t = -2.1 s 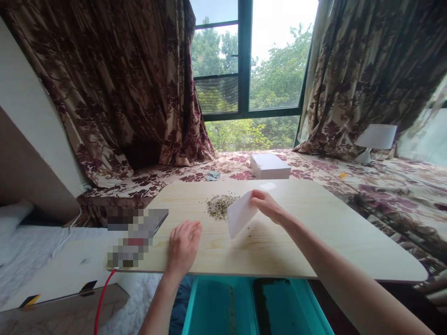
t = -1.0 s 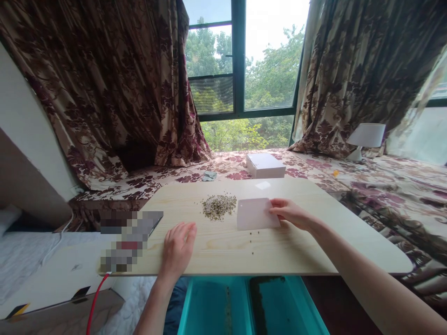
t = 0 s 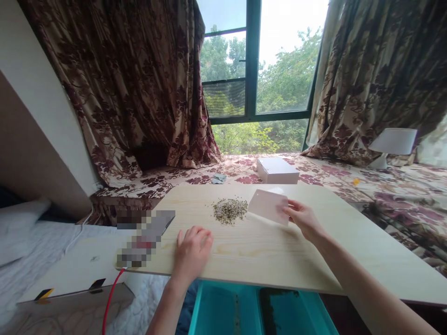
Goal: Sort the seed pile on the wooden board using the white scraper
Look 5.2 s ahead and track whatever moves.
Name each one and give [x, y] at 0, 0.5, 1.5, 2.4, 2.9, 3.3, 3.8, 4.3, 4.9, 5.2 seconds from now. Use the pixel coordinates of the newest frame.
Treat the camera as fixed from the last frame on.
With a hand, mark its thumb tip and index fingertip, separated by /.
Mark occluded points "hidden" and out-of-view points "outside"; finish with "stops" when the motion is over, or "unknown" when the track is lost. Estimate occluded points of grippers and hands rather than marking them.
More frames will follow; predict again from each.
white plastic scraper: [268, 207] [262, 209] [264, 217] [258, 218] [255, 218] [245, 215] [239, 215] [208, 249] [238, 248] [249, 242]
left hand: [209, 234]/[213, 233] [210, 238]/[213, 235] [209, 238]/[212, 235] [209, 238]/[212, 234] [209, 238]/[212, 234] [209, 238]/[212, 234] [201, 230]/[206, 227] [175, 226]/[189, 224] [178, 225]/[190, 224] [183, 225]/[192, 224]
right hand: [280, 207]/[279, 201] [273, 210]/[270, 203] [276, 216]/[272, 209] [271, 218]/[267, 210] [270, 218]/[266, 210] [259, 214]/[254, 207] [253, 212]/[249, 207] [217, 226]/[215, 227] [241, 225]/[238, 226] [257, 221]/[256, 222]

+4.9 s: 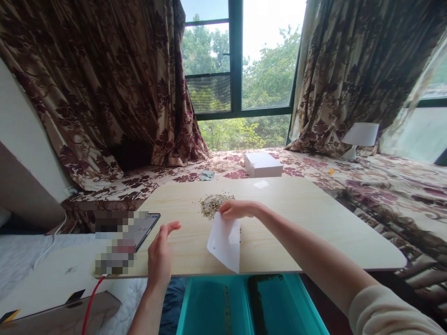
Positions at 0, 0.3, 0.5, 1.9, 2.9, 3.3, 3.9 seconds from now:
white plastic scraper: [225, 241] [236, 235] [256, 210] [255, 205] [249, 221] [252, 225] [247, 226]
left hand: [163, 225]/[176, 222] [168, 224]/[178, 222] [187, 225]/[189, 224] [195, 231]/[197, 230] stops
right hand: [228, 219]/[225, 220] [243, 214]/[242, 215] [266, 205]/[262, 202] [265, 203]/[264, 198] [260, 216]/[257, 212] [264, 220]/[260, 216] [259, 221]/[256, 218]

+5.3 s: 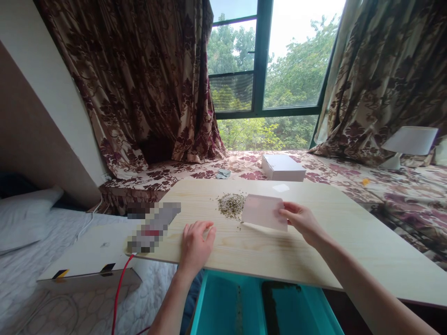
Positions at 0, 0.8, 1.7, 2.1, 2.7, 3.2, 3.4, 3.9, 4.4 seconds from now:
white plastic scraper: [264, 212] [262, 213] [259, 211] [262, 212] [214, 228] [214, 242] [226, 241] [251, 241] [279, 215]
left hand: [212, 227]/[214, 227] [212, 227]/[215, 226] [212, 227]/[214, 226] [212, 227]/[214, 226] [171, 219]/[187, 216] [172, 218]/[188, 217] [174, 218]/[189, 217] [184, 215]/[194, 215] [211, 222]/[211, 222]
right hand: [277, 210]/[274, 205] [275, 211]/[271, 205] [271, 208]/[268, 203] [274, 210]/[271, 204] [228, 209]/[225, 210] [221, 218]/[218, 220] [231, 218]/[228, 218] [260, 218]/[257, 218] [290, 213]/[288, 211]

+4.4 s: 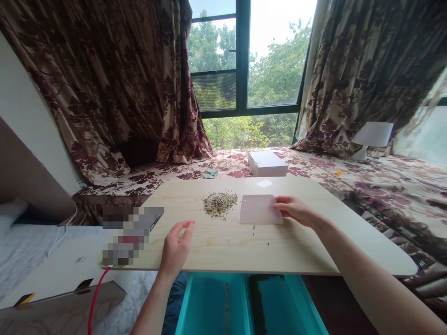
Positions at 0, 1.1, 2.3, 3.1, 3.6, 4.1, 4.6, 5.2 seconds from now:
white plastic scraper: [261, 209] [250, 208] [247, 209] [247, 210] [246, 210] [239, 209] [226, 210] [251, 250]
right hand: [271, 207]/[269, 205] [262, 205]/[261, 200] [259, 206]/[255, 202] [259, 207]/[255, 202] [258, 208]/[254, 203] [252, 206]/[249, 201] [237, 204]/[233, 201] [257, 227]/[251, 226]

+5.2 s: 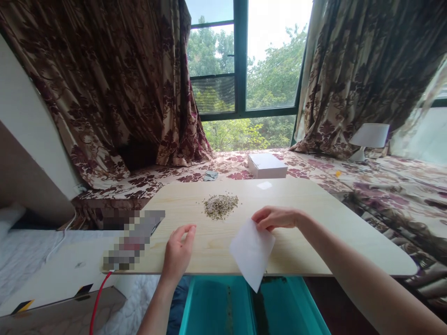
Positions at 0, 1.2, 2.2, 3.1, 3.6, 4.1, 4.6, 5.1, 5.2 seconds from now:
white plastic scraper: [252, 252] [243, 208] [239, 214] [232, 221] [240, 217] [228, 214] [254, 203] [252, 206] [250, 207]
right hand: [258, 229]/[252, 228] [254, 204]/[252, 201] [252, 211]/[248, 207] [244, 217]/[240, 214] [253, 212]/[248, 208] [242, 211]/[237, 206] [266, 202]/[262, 197] [263, 204]/[259, 199] [263, 204]/[258, 199]

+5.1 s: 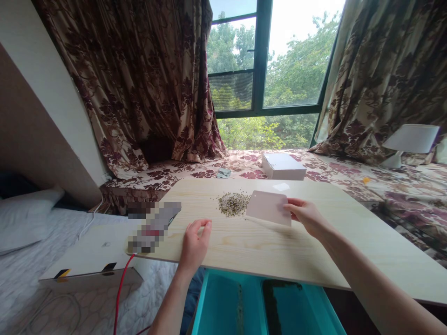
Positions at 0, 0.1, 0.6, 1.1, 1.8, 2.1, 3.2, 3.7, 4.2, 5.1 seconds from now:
white plastic scraper: [269, 207] [268, 208] [268, 209] [266, 211] [248, 214] [251, 224] [280, 216] [278, 216] [266, 216] [262, 223]
right hand: [282, 207]/[277, 201] [281, 207]/[277, 201] [281, 207]/[276, 201] [278, 208]/[273, 204] [260, 211]/[256, 207] [262, 216]/[256, 213] [295, 216]/[295, 204] [293, 216]/[290, 207] [279, 215]/[278, 206] [276, 219]/[274, 210]

